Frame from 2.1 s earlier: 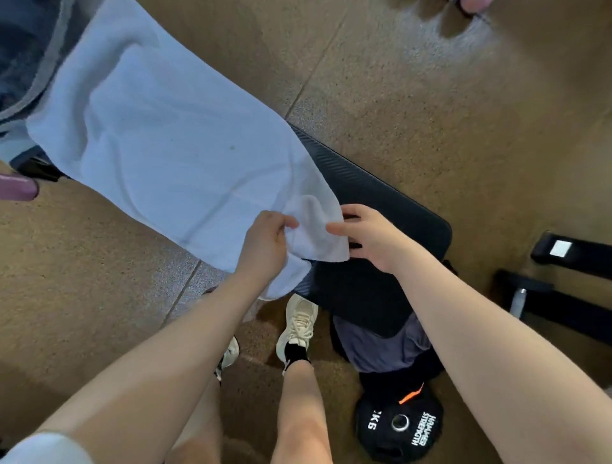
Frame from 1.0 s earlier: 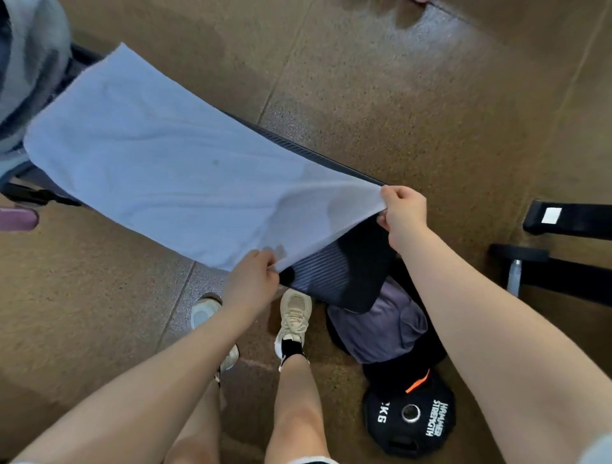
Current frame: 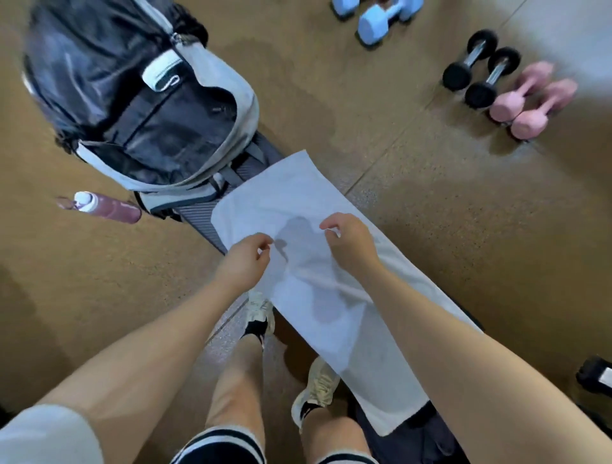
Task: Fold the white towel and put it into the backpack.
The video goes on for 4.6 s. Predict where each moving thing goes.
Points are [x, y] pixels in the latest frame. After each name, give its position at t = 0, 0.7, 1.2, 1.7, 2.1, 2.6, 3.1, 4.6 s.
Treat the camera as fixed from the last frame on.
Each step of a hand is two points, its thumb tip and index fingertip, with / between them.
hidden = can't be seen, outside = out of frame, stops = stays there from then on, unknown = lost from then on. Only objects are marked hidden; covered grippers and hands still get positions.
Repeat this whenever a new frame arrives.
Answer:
white towel: [330, 282] [301, 261] [292, 232] [288, 227] [311, 259] [324, 271] [337, 280] [351, 272]
left hand: [266, 246]/[271, 238] [228, 204]/[224, 206] [203, 178]/[191, 179] [223, 177]/[216, 183] [297, 311]/[293, 313] [343, 367]/[340, 371] [341, 215]/[353, 204] [289, 254]/[282, 256]
right hand: [331, 231]/[322, 229] [278, 171]/[277, 172] [305, 124]/[302, 124] [330, 137]/[331, 140] [387, 242]/[385, 248] [418, 286]/[417, 288] [410, 292]/[408, 294] [370, 348]/[369, 358]

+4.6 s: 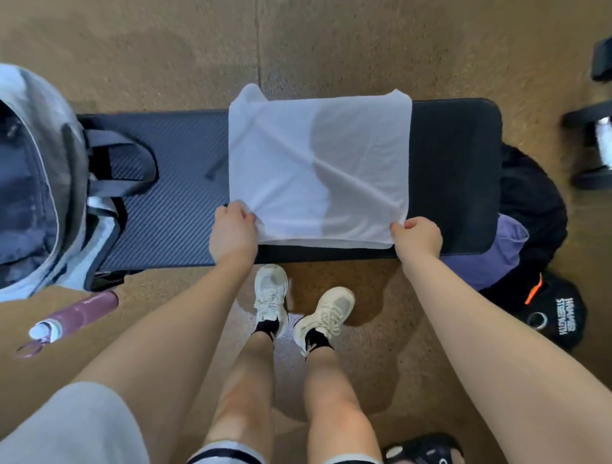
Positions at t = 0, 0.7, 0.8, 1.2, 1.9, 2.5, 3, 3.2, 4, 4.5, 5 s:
white towel: [320, 170] [308, 175] [308, 174] [304, 180] [312, 198] [308, 185] [311, 188] [314, 187] [310, 182] [296, 180] [280, 180]
left hand: [245, 209]/[243, 218] [238, 229]/[237, 242] [241, 232]/[240, 237] [227, 247]/[214, 250] [212, 218]/[209, 232] [235, 139]/[227, 115] [298, 217]/[289, 154] [299, 218]/[288, 143] [420, 254]/[387, 219] [336, 217]/[332, 207] [283, 208]/[281, 212]
right hand: [399, 222]/[405, 232] [380, 243]/[393, 244] [372, 242]/[380, 245] [387, 246]/[400, 246] [416, 219]/[407, 220] [405, 140]/[412, 133] [328, 192]/[335, 158] [373, 181]/[389, 146] [402, 176]/[408, 168] [365, 151]/[357, 156] [312, 154]/[315, 144]

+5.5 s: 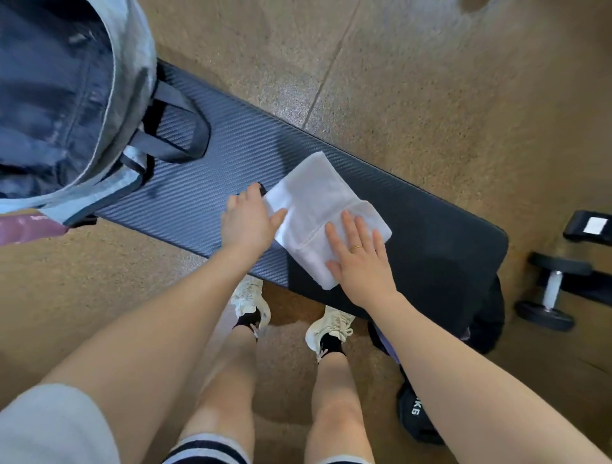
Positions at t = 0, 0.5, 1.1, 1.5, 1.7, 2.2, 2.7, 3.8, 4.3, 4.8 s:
white towel: [323, 215] [345, 233] [341, 237] [320, 281] [243, 294] outside outside outside outside outside
left hand: [281, 210]/[256, 190] [325, 271]/[333, 253] [333, 298]/[316, 244] [316, 315]/[291, 261] [235, 343]/[203, 269] outside outside outside outside outside
right hand: [329, 255]/[331, 217] [377, 253]/[393, 223] [360, 261]/[343, 233] [338, 283]/[321, 260] [263, 289]/[236, 250] outside outside outside outside outside

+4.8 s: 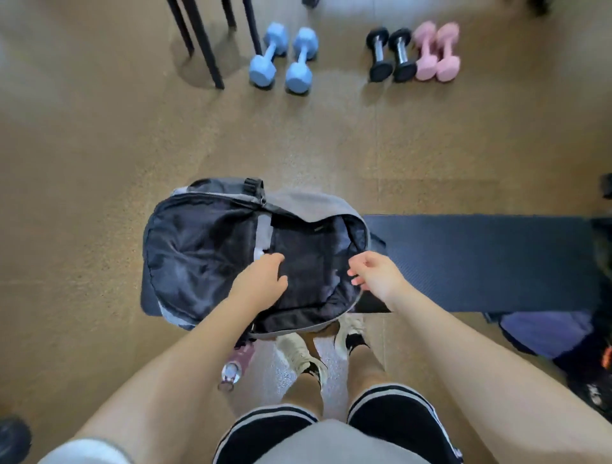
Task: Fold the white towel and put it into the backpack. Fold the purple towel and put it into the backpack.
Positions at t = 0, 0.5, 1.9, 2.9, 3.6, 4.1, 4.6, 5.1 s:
purple towel: [547, 332] [547, 332] [554, 316] outside outside [560, 366] [469, 282] [436, 274]
left hand: [283, 273]/[281, 256] outside outside/[609, 292] outside outside [596, 400]/[573, 395] [434, 250]/[426, 253] [432, 244]/[420, 224]
right hand: [351, 262]/[348, 268] outside [611, 314]/[609, 319] outside outside outside [522, 242]/[522, 245] [519, 230]/[509, 224]

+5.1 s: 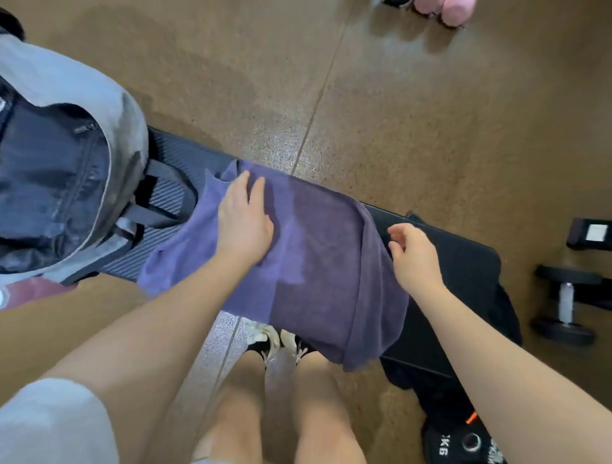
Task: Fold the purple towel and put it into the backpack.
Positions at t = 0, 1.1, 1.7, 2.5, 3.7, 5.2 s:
purple towel: [292, 263] [308, 269] [350, 270] [311, 281] [277, 254] [344, 266]
left hand: [256, 216]/[253, 181] [436, 324]/[421, 318] [489, 336]/[482, 304] [217, 288]/[207, 293] [197, 245]/[196, 248] [311, 173]/[300, 174]
right hand: [392, 239]/[387, 227] [447, 270]/[438, 272] [515, 242]/[514, 228] [236, 214]/[222, 216] [295, 143]/[300, 148] [419, 214]/[420, 215]

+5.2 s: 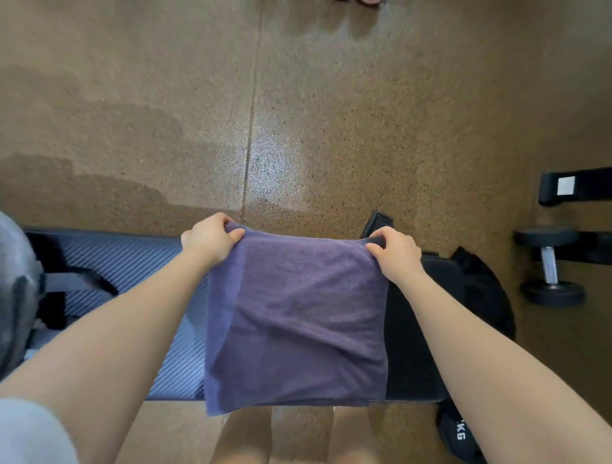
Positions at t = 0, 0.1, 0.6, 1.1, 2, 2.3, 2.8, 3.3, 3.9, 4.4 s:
purple towel: [298, 320] [297, 317] [292, 323] [356, 151] [317, 246] [339, 177] [330, 285] [317, 389] [315, 357] [309, 339]
left hand: [240, 227]/[231, 229] [237, 225]/[232, 226] [215, 238]/[209, 239] [141, 109]/[131, 106] [135, 195]/[106, 189] [145, 73]/[166, 69] [199, 317]/[213, 308] [217, 444]/[226, 436] [222, 330]/[228, 321] [253, 319]/[249, 285]
right hand: [367, 242]/[370, 240] [373, 239]/[375, 238] [394, 269]/[404, 271] [576, 173]/[556, 174] [479, 257]/[489, 234] [536, 167]/[538, 154] [440, 357]/[432, 349] [413, 443]/[409, 448] [400, 334]/[397, 332] [369, 310]/[389, 285]

